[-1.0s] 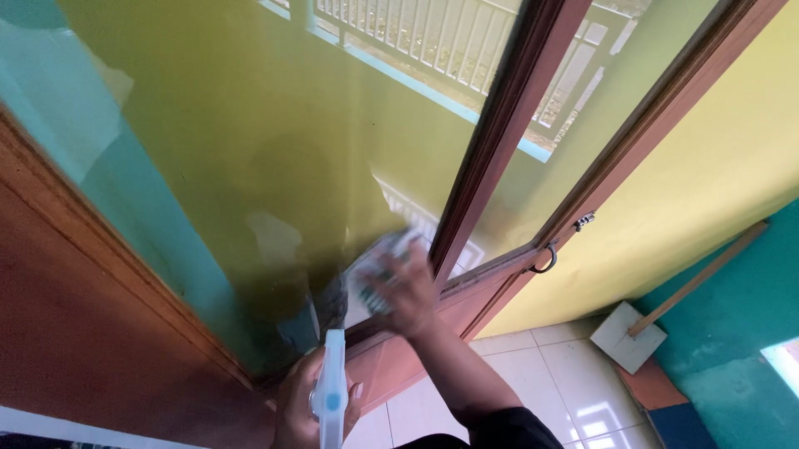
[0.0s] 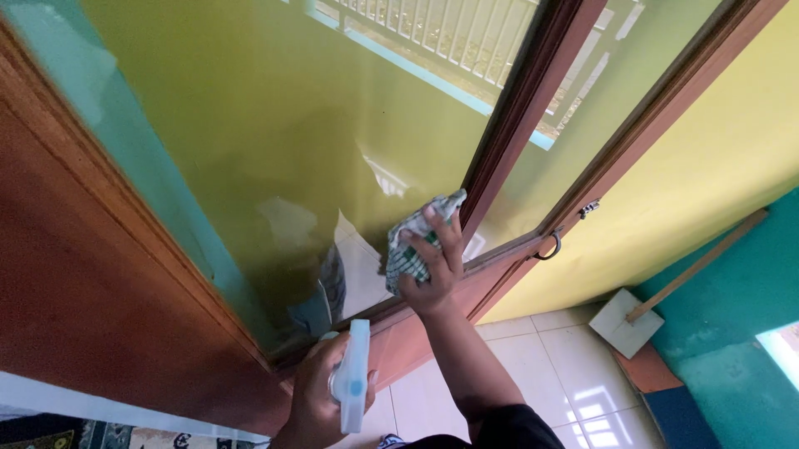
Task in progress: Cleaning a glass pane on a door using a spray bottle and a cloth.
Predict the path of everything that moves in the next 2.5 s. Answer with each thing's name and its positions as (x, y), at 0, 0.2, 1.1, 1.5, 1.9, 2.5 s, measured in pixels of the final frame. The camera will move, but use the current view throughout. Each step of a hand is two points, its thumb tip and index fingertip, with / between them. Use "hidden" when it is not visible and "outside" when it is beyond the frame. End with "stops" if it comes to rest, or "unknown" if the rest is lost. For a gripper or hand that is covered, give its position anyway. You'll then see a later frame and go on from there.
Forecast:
green and white checked cloth: (418, 239) (372, 279) (382, 274) (405, 257) (402, 257) (374, 283)
spray bottle with translucent white trigger head: (351, 377) (350, 375) (357, 392) (358, 396) (363, 390) (366, 393)
left hand: (375, 378)/(353, 336) (376, 373)/(352, 329) (384, 380)/(360, 343) stops
right hand: (386, 260)/(390, 244) (373, 292)/(371, 270) (373, 296)/(371, 271) (389, 278)/(392, 252) (387, 282)/(387, 257) (367, 303)/(354, 284)

